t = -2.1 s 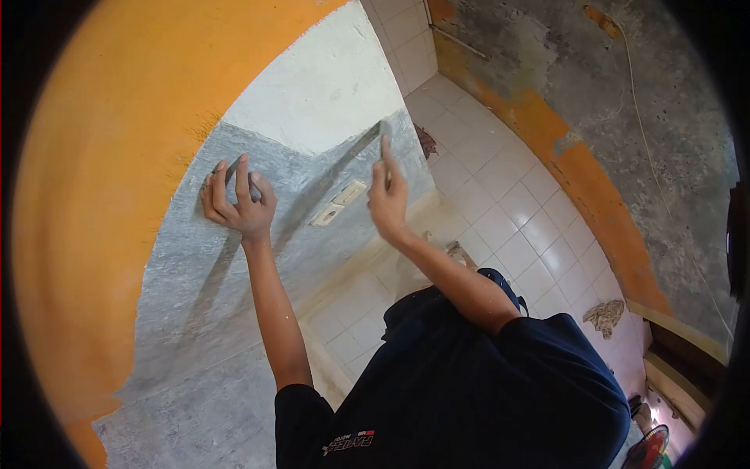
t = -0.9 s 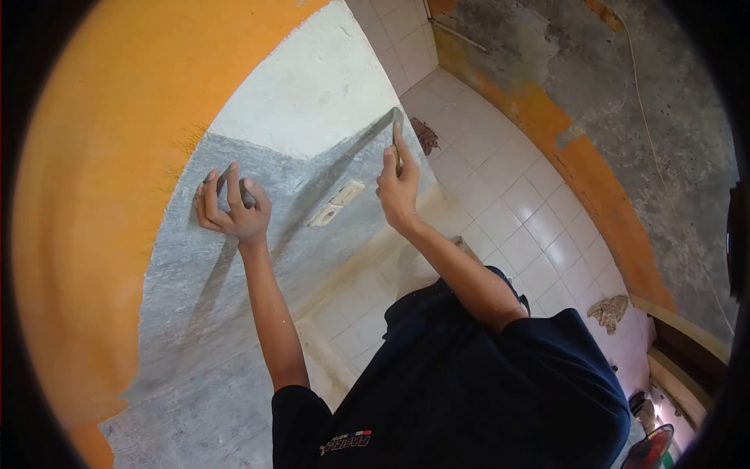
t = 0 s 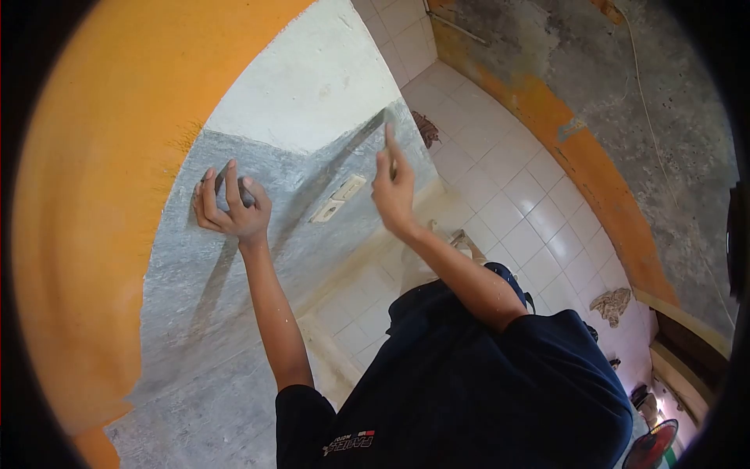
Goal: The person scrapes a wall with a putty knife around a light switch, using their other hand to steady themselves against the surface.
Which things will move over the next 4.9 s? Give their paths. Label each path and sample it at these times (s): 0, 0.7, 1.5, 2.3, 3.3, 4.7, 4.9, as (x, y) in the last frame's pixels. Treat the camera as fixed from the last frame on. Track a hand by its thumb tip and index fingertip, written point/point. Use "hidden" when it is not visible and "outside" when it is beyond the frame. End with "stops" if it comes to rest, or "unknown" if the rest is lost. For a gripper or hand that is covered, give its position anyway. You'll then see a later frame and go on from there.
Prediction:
putty knife: (390, 143) (358, 167) (354, 165) (337, 177) (365, 153) (356, 160) (344, 172)
left hand: (245, 177)/(232, 163) (243, 177)/(234, 161) (239, 188)/(235, 166) (232, 201)/(229, 178) stops
right hand: (380, 157)/(388, 133) (354, 178)/(362, 148) (337, 185)/(346, 156) (324, 194)/(338, 165) (353, 167)/(364, 145) (343, 173)/(357, 148) (337, 180)/(350, 154)

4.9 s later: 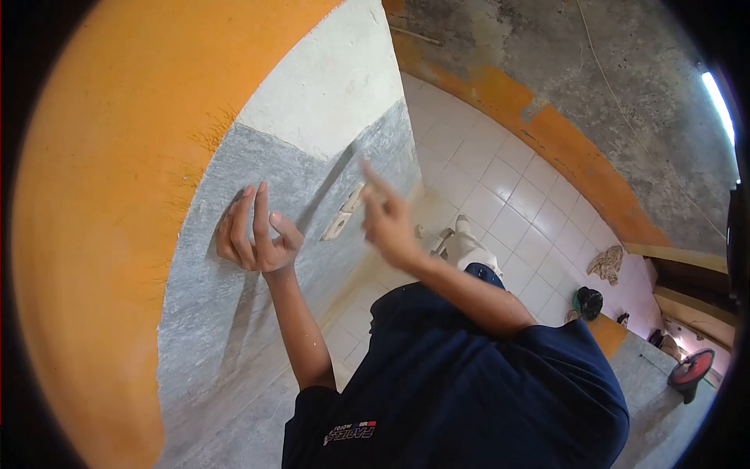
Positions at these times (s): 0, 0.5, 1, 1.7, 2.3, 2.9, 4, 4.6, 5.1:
putty knife: (368, 174) (367, 171) (401, 150) (370, 173) (369, 174) (378, 163) (385, 154) (371, 175) (382, 157)
left hand: (270, 211)/(262, 187) (273, 212)/(265, 185) (276, 208)/(269, 183) (306, 221)/(264, 209) (310, 214)/(267, 205) (311, 216)/(266, 206) (312, 217)/(259, 213) stops
right hand: (364, 182)/(368, 156) (368, 187)/(371, 157) (397, 169)/(401, 143) (370, 182)/(374, 153) (372, 188)/(373, 158) (378, 178)/(382, 149) (377, 174)/(381, 145) (372, 196)/(371, 164) (376, 178)/(377, 144)

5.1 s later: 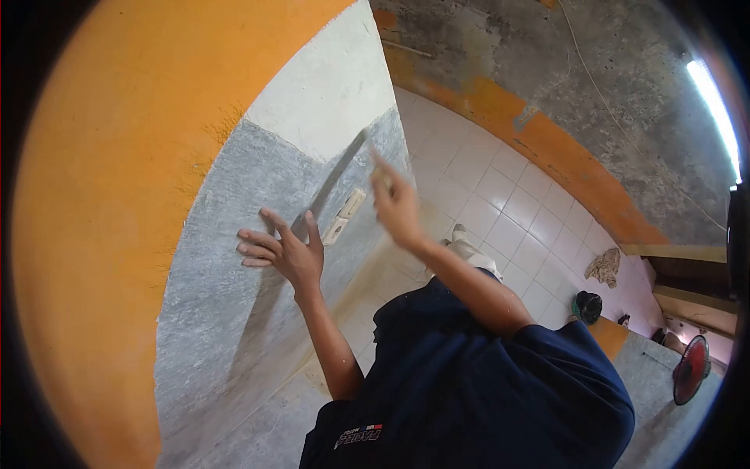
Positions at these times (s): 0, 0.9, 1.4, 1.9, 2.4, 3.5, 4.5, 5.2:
putty knife: (376, 159) (383, 155) (389, 149) (391, 149) (385, 154) (386, 157) (402, 140) (412, 140)
right hand: (371, 179)/(372, 148) (378, 170)/(378, 146) (388, 166)/(387, 141) (387, 163)/(387, 139) (383, 169)/(383, 144) (385, 172)/(382, 148) (399, 163)/(397, 140) (407, 153)/(409, 131)

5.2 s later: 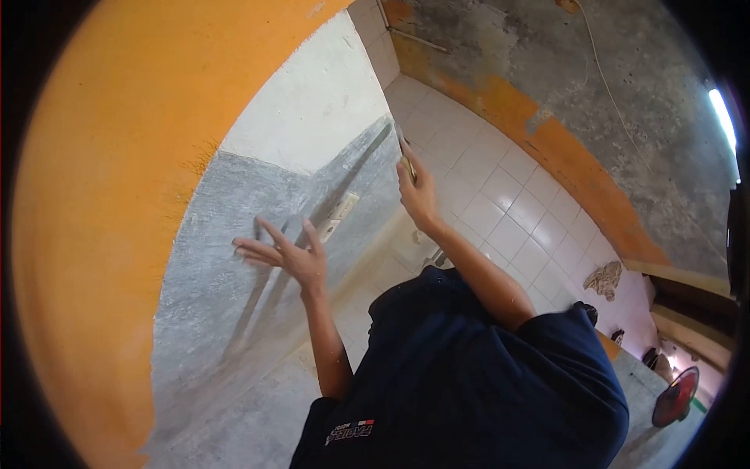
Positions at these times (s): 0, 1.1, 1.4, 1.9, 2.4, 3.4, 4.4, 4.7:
putty knife: (404, 150) (385, 157) (385, 160) (392, 148) (391, 149) (388, 150) (386, 161) (394, 149)
left hand: (308, 221)/(259, 216) (394, 170)/(377, 154) (396, 170)/(379, 155) (400, 157)/(383, 142) (398, 159)/(384, 144) (396, 161)/(384, 147) (395, 170)/(382, 160) (401, 161)/(388, 148)
right hand: (398, 164)/(402, 141) (445, 168)/(437, 159) (443, 168)/(434, 160) (438, 173)/(429, 169) (444, 169)/(435, 165) (440, 175)/(431, 171) (462, 165)/(456, 160) (453, 165)/(446, 160)

